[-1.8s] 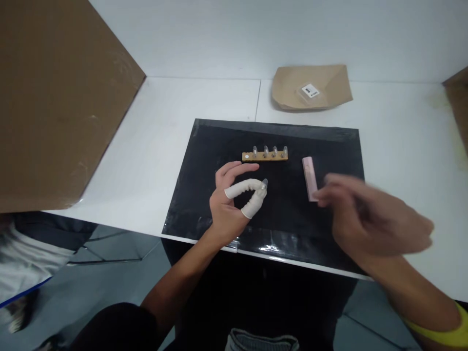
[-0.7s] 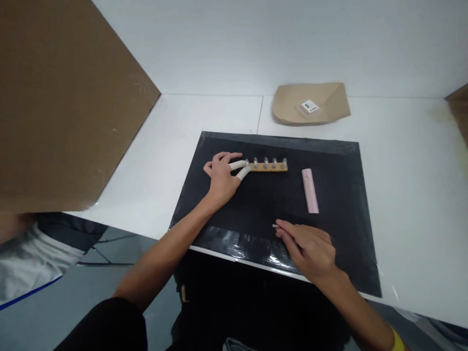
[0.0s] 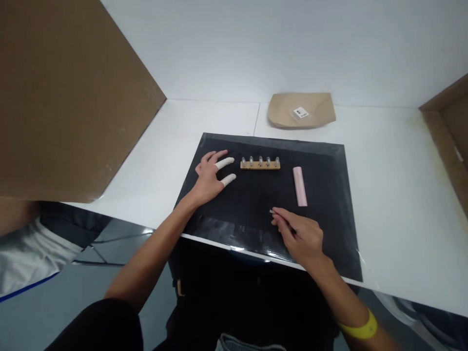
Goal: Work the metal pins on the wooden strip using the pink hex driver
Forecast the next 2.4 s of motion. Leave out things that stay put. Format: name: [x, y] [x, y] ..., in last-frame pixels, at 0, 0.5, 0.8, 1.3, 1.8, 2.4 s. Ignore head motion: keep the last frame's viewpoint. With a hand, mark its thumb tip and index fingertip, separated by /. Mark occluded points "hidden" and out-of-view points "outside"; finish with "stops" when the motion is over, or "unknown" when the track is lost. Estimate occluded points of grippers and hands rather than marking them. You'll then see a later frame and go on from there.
metal pin with clear tip: [260, 161] [260, 161] [260, 161] [260, 160] [263, 163] [252, 200]
left hand: [233, 176]/[233, 162] [247, 178]/[248, 151] [256, 168]/[258, 161] [258, 167]/[258, 164] [255, 166]/[259, 167] [249, 202]/[251, 196]

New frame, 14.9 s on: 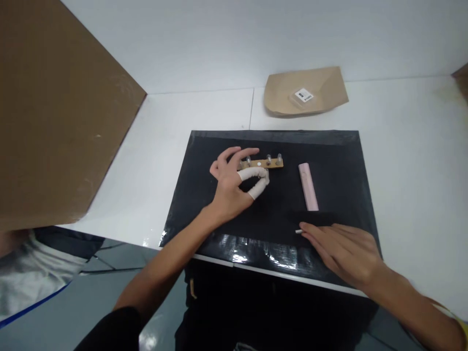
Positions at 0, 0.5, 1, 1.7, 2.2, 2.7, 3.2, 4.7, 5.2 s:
metal pin with clear tip: [267, 176] [265, 162] [265, 162] [265, 162] [263, 162] [261, 161] stops
slim pen-like tool: [302, 231] [311, 227] [310, 224] [309, 224] [307, 223] [307, 223] [310, 223] [392, 131] [414, 118]
left hand: [262, 179]/[263, 178] [260, 164]/[263, 164] [261, 165]/[263, 163] [263, 164]/[264, 163] [260, 163]/[261, 163] [260, 163]/[257, 164] [262, 168]/[257, 150] [210, 111]/[210, 99] [207, 109]/[207, 99]
right hand: [308, 234]/[301, 229] [314, 228]/[311, 221] [314, 227]/[310, 221] [313, 226]/[305, 220] [313, 226]/[306, 220] [312, 226]/[304, 219] [315, 226]/[308, 219] [375, 143]/[387, 131] [398, 133]/[416, 126]

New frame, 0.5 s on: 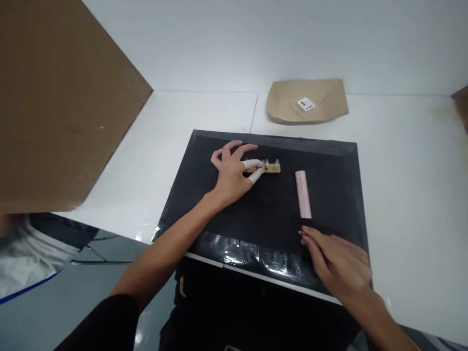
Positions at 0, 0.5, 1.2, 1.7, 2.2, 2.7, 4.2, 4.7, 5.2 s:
slim pen-like tool: [303, 234] [303, 231] [301, 230] [300, 230] [299, 230] [303, 229] [390, 145] [413, 134] [438, 130]
left hand: [258, 167]/[261, 168] [259, 168]/[262, 167] [261, 168]/[262, 167] [259, 166]/[259, 167] [259, 167]/[255, 167] [261, 172]/[257, 153] [213, 112]/[215, 100] [210, 110]/[211, 99] [223, 116]/[216, 94]
right hand: [306, 235]/[304, 228] [306, 234]/[303, 228] [305, 233]/[298, 227] [305, 233]/[298, 227] [304, 233]/[297, 226] [307, 233]/[301, 225] [373, 156]/[386, 145] [397, 148]/[414, 142] [427, 139]/[428, 136]

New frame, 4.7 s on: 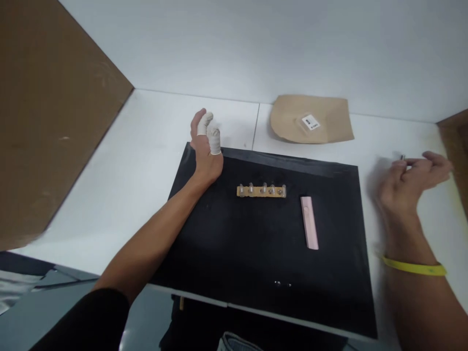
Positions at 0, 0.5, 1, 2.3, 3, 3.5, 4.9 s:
slim pen-like tool: [406, 159] [429, 159] [408, 158] [417, 167] [405, 181] [404, 176] [405, 180]
left hand: [213, 129]/[211, 112] [229, 139]/[218, 108] [245, 144]/[230, 115] [247, 139]/[238, 120] [243, 143]/[248, 140] [263, 200]/[265, 179] [271, 193]/[267, 189]
right hand: [390, 170]/[407, 167] [418, 165]/[420, 163] [397, 166]/[403, 163] [405, 174]/[410, 166] [400, 182]/[402, 176] [395, 184]/[396, 178] [395, 186]/[397, 186]

